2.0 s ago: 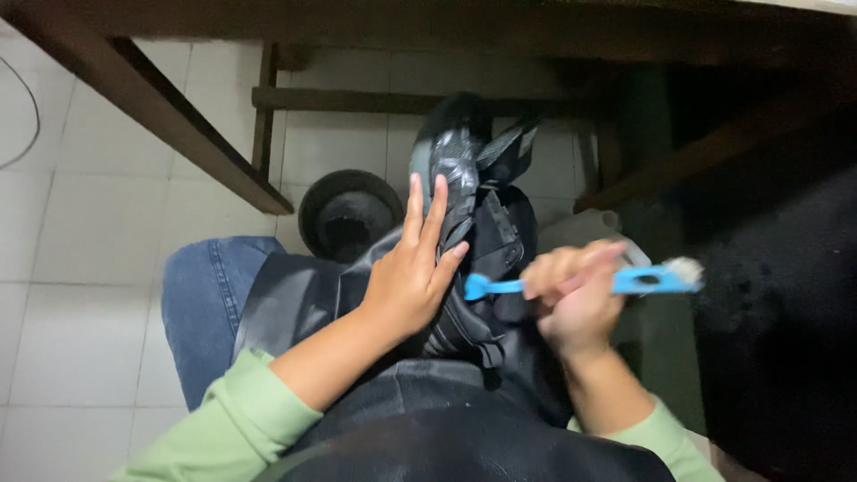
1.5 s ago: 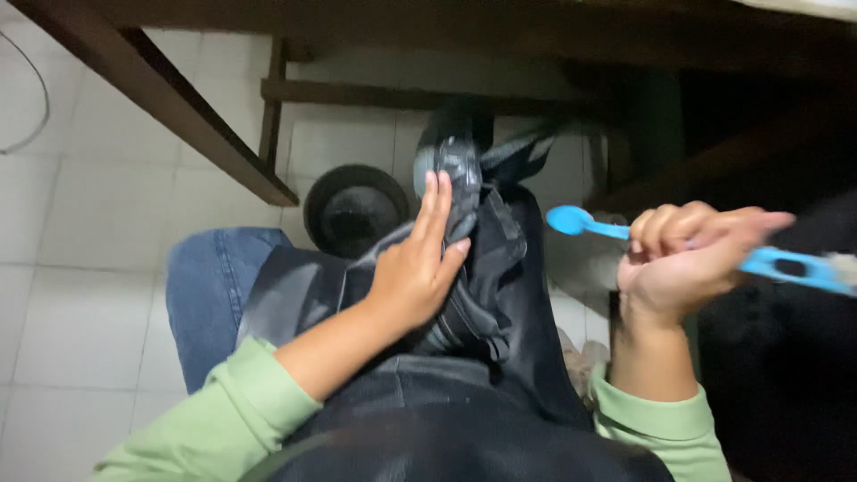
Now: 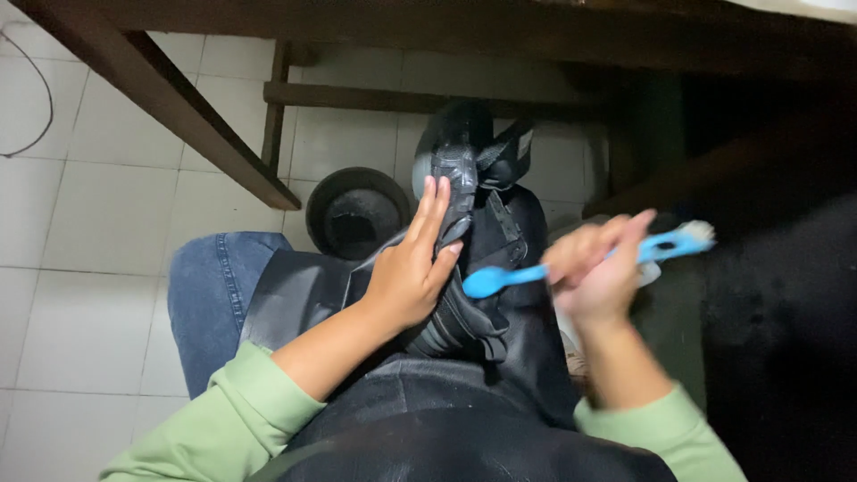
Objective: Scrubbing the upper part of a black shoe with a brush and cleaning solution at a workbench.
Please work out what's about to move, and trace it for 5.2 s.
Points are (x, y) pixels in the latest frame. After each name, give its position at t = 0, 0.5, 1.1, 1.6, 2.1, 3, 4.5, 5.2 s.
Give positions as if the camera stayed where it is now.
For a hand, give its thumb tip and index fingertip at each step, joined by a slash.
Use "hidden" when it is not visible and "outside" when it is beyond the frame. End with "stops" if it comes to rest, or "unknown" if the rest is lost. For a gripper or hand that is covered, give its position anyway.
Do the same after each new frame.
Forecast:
blue long-handled brush: (589, 261) (675, 235) (603, 218) (639, 242) (652, 238) (579, 265) (686, 227) (626, 208)
left hand: (457, 248)/(450, 181) (461, 249)/(452, 180) (459, 252)/(450, 189) (455, 246)/(446, 184) (429, 242)/(425, 185) (461, 249)/(453, 184) (453, 244)/(444, 182) (451, 245)/(447, 180)
right hand: (656, 223)/(599, 257) (752, 205)/(683, 230) (589, 172)/(589, 196) (683, 198)/(632, 230) (732, 203)/(669, 234) (625, 228)/(578, 262) (756, 190)/(685, 228) (670, 178)/(608, 201)

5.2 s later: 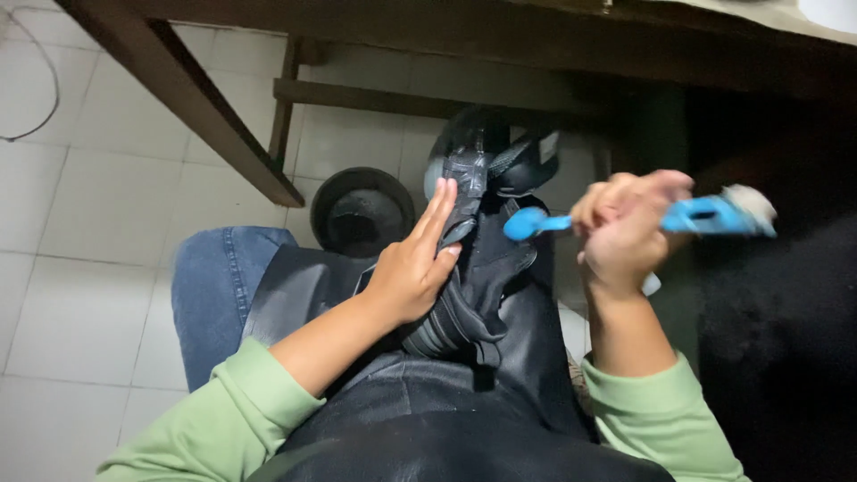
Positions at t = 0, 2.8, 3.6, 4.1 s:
black shoe: (475, 228) (339, 73) outside outside
blue long-handled brush: (629, 220) hidden outside outside
left hand: (455, 250)/(454, 186) (391, 233)/(163, 90) (563, 132)/outside (514, 98)/outside
right hand: (673, 193)/(612, 212) outside outside outside

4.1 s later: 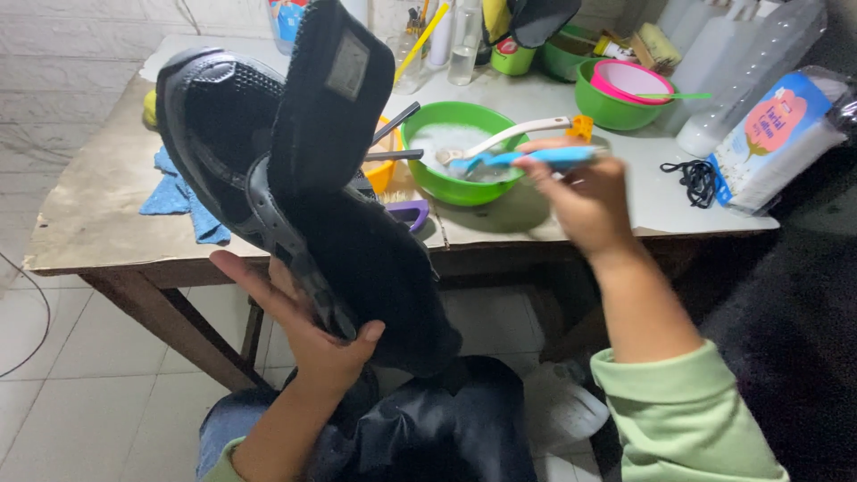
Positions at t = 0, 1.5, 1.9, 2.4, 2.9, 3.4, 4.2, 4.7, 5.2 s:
black shoe: (315, 214) (372, 386) (439, 393) (439, 385) (436, 383) (434, 386) stops
blue long-handled brush: (529, 158) (508, 436) (556, 385) (537, 395) (516, 417) (569, 376) (520, 394) (563, 376) (511, 414)
left hand: (380, 323)/(223, 268) (408, 450)/(322, 381) (441, 406)/(431, 357) (434, 404)/(433, 362) (423, 399)/(428, 358) (430, 398)/(428, 357) (425, 396)/(413, 348) (430, 391)/(422, 346) (431, 395)/(421, 346)
right hand: (524, 162)/(520, 157) (532, 418)/(529, 448) (600, 350)/(577, 382) (576, 359)/(553, 387) (544, 377)/(524, 414) (617, 352)/(588, 376) (557, 355)/(530, 388) (608, 349)/(578, 372) (527, 375)/(503, 412)

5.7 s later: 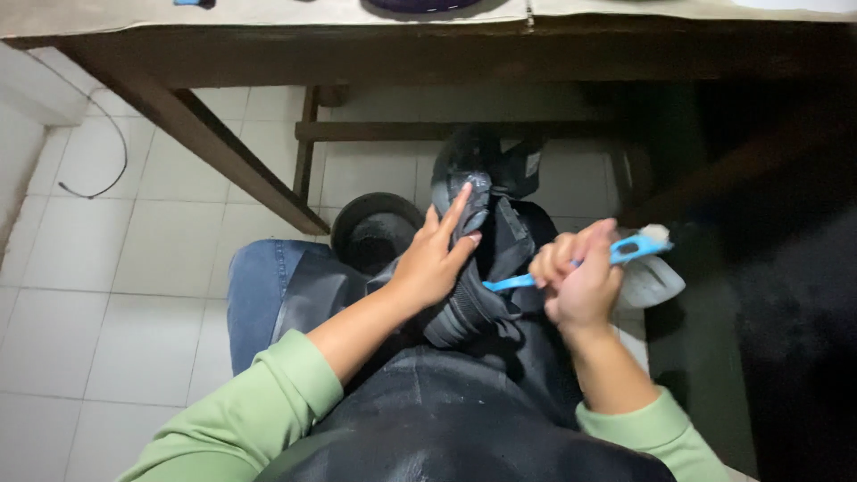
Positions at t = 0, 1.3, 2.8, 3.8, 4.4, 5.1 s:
black shoe: (482, 237) (484, 238) (490, 227) (539, 222) (584, 240) (563, 224)
blue long-handled brush: (576, 265) (579, 263) (605, 246) (685, 266) (691, 293) (648, 284)
left hand: (476, 236)/(468, 185) (482, 234)/(472, 184) (491, 220)/(492, 173) (533, 216)/(540, 173) (581, 235)/(594, 196) (549, 220)/(562, 186)
right hand: (616, 223)/(579, 254) (616, 222)/(583, 251) (661, 207)/(605, 239) (785, 246)/(705, 262) (773, 264)/(708, 284) (698, 249)/(644, 278)

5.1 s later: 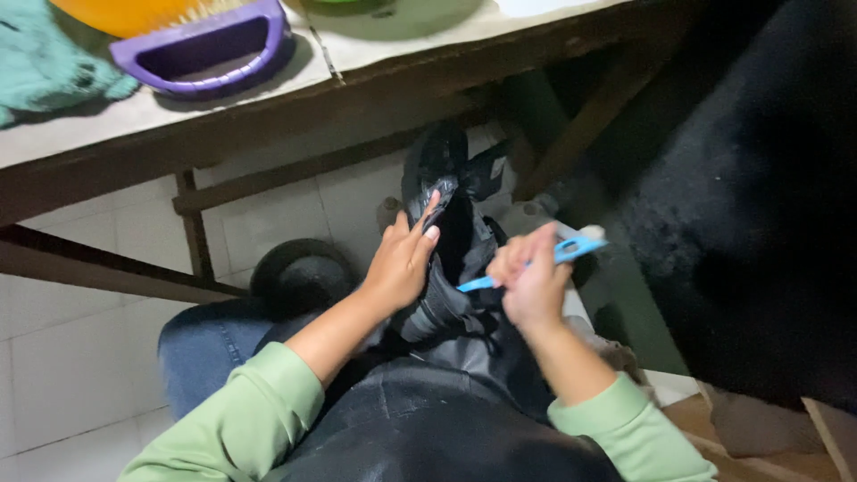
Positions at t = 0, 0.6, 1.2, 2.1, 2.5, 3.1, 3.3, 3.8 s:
black shoe: (449, 230) (392, 239) (362, 246) (369, 244) (377, 245) (381, 247) (376, 249) (371, 249)
blue long-handled brush: (530, 264) (525, 229) (492, 206) (452, 241) (467, 241) (497, 230) (479, 235) (488, 236)
left hand: (435, 232)/(437, 196) (377, 233)/(377, 198) (351, 245)/(347, 207) (357, 238)/(353, 202) (373, 244)/(362, 207) (382, 246)/(368, 206) stops
right hand: (557, 222)/(526, 260) (580, 186)/(540, 224) (524, 158)/(488, 204) (468, 193)/(447, 247) (493, 191)/(471, 232) (534, 187)/(504, 225) (508, 187)/(484, 225) (519, 194)/(494, 227)

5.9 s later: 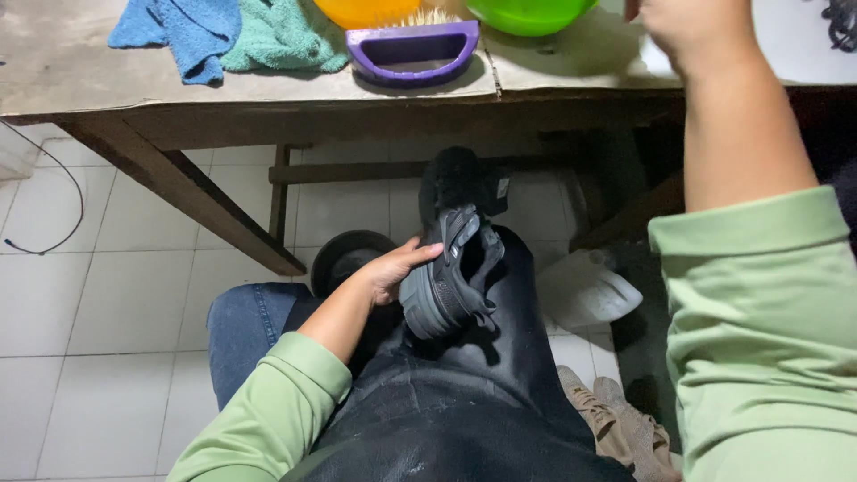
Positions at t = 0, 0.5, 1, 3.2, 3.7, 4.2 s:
black shoe: (453, 248) (440, 254) (394, 264) (337, 211) (427, 347) (361, 228)
blue long-handled brush: hidden hidden hidden (525, 361) (519, 295) (522, 350)
left hand: (448, 247)/(420, 238) (423, 253)/(412, 243) (372, 278)/(387, 263) (388, 288)/(371, 241) (373, 275)/(368, 241) (388, 282)/(408, 268)

